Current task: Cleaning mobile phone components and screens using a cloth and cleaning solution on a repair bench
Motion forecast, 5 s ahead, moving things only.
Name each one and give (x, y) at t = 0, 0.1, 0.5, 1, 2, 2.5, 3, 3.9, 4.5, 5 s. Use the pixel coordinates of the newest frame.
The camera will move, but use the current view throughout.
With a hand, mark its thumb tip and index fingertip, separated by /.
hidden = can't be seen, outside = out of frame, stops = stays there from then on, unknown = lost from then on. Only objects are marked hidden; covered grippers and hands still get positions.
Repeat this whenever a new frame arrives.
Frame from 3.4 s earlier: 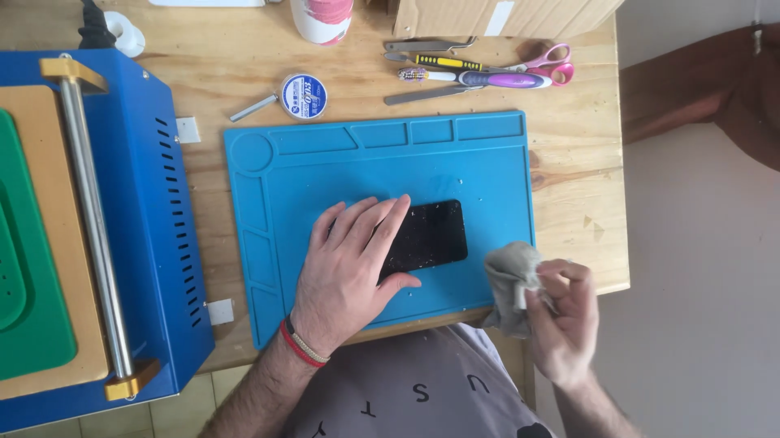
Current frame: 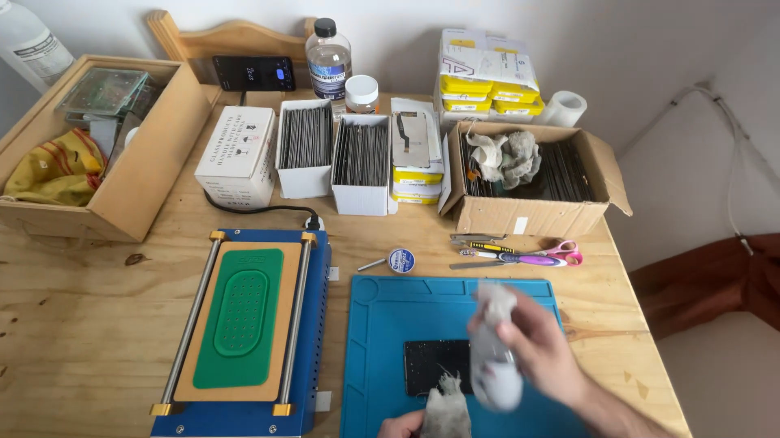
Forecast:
grey cleaning cloth: hidden (450, 427) outside outside (511, 379) (514, 406) (513, 393) (554, 365) (479, 399) (505, 369)
clear spray bottle with pink label: (494, 353) (462, 275) (421, 209) (415, 235) stops
right hand: (501, 327)/(478, 297) (465, 259)/(469, 234) (411, 201)/(432, 177) outside (518, 352)/(500, 351) (529, 393)/(516, 393) (513, 402)/(509, 387) (551, 341)/(554, 355) (493, 391)/(488, 401) (507, 331)/(484, 319)

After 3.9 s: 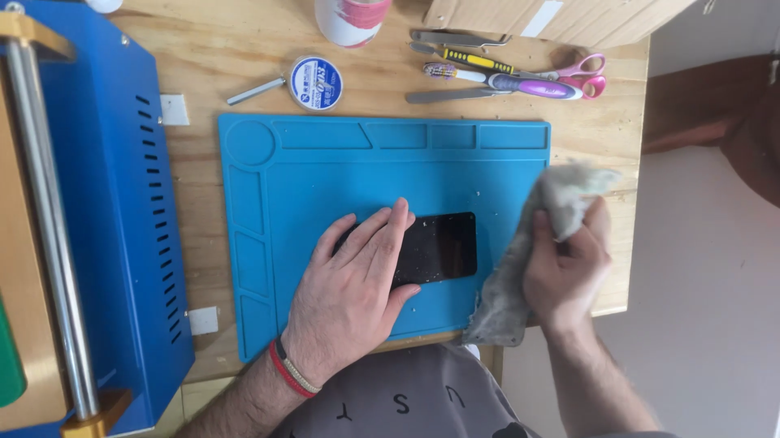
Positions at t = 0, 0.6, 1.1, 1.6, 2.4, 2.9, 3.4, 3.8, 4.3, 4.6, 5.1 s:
grey cleaning cloth: (536, 243) (437, 289) (477, 254) (436, 293) (488, 259) (402, 280) (480, 261) (409, 291) (437, 248) (533, 375) (404, 288)
left hand: (418, 284)/(405, 206) (413, 282)/(401, 202) (418, 283)/(399, 202) (411, 281)/(397, 200) (418, 289)/(377, 195) (403, 300)/(371, 189) (409, 305)/(359, 210) (376, 288)/(331, 202) (378, 290)/(327, 202) (374, 294)/(337, 208) (374, 296)/(337, 206)
right hand: (542, 214)/(538, 229) (457, 282)/(447, 290) (487, 201)/(457, 184) (449, 286)/(446, 286) (513, 245)/(489, 246) (416, 273)/(412, 271) (484, 240)/(483, 238) (422, 285)/(422, 283) (443, 198)/(397, 188) (659, 412)/(670, 434) (421, 294)/(413, 284)

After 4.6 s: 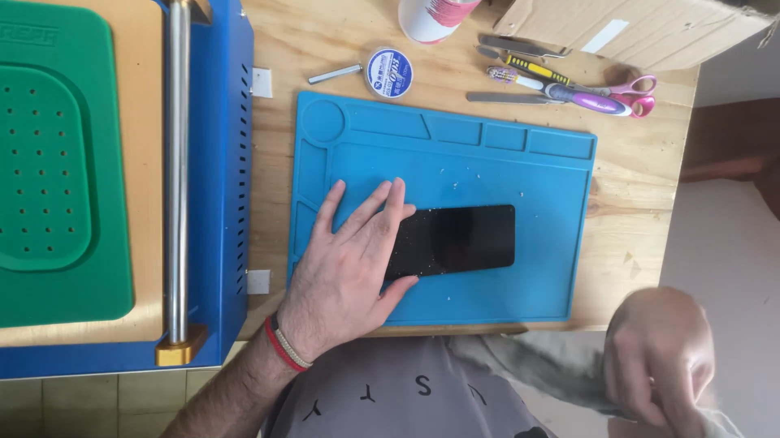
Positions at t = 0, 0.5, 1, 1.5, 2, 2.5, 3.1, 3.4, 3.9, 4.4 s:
grey cleaning cloth: (561, 371) (447, 272) (454, 242) (468, 284) (399, 247) (547, 400) (518, 369) (497, 381) (506, 358) (467, 299)
left hand: (416, 276)/(401, 188) (415, 279)/(400, 187) (414, 291)/(391, 185) (414, 293)/(386, 184) (396, 290)/(373, 178) (409, 314)/(387, 206) (485, 363)/(502, 353) (492, 396)/(445, 400) (470, 352)/(446, 355) (394, 282)/(368, 195)
right hand: (688, 412)/(694, 437) (463, 280)/(456, 270) (455, 190)/(434, 194) (477, 286)/(472, 271) (412, 242)/(403, 242) (662, 356)/(646, 359) (539, 358)/(531, 360) (509, 402)/(516, 405) (544, 402)/(524, 395) (493, 279)/(493, 299)

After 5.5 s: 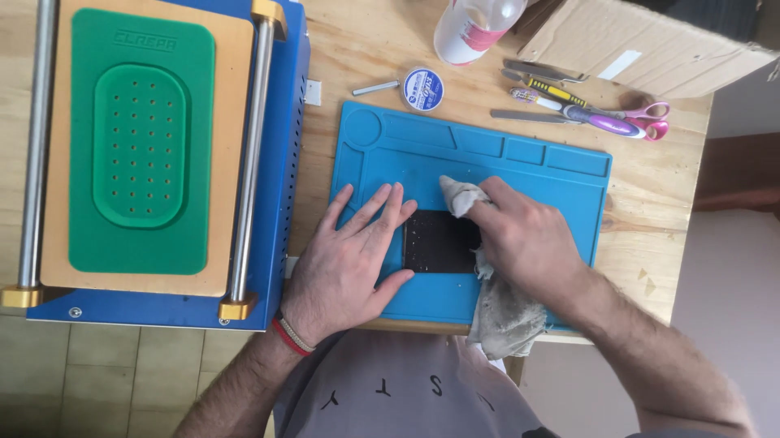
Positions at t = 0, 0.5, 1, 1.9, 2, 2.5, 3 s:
grey cleaning cloth: (497, 286) (482, 387) (447, 372) (430, 327) (429, 334) (427, 326) (424, 320)
clear spray bottle with pink label: (475, 27) (475, 27) outside (497, 385) (496, 387) (507, 393) (505, 383)
left hand: (414, 272)/(402, 192) outside/(495, 296) (445, 413)/(435, 367) (409, 338)/(411, 359) (420, 332)/(432, 293) (413, 333)/(421, 306) (407, 327)/(423, 317)
right hand: (491, 220)/(469, 208) (517, 384)/(499, 414) outside (518, 397)/(474, 371) (515, 399)/(468, 369) (567, 414)/(492, 377) (554, 402)/(490, 375)

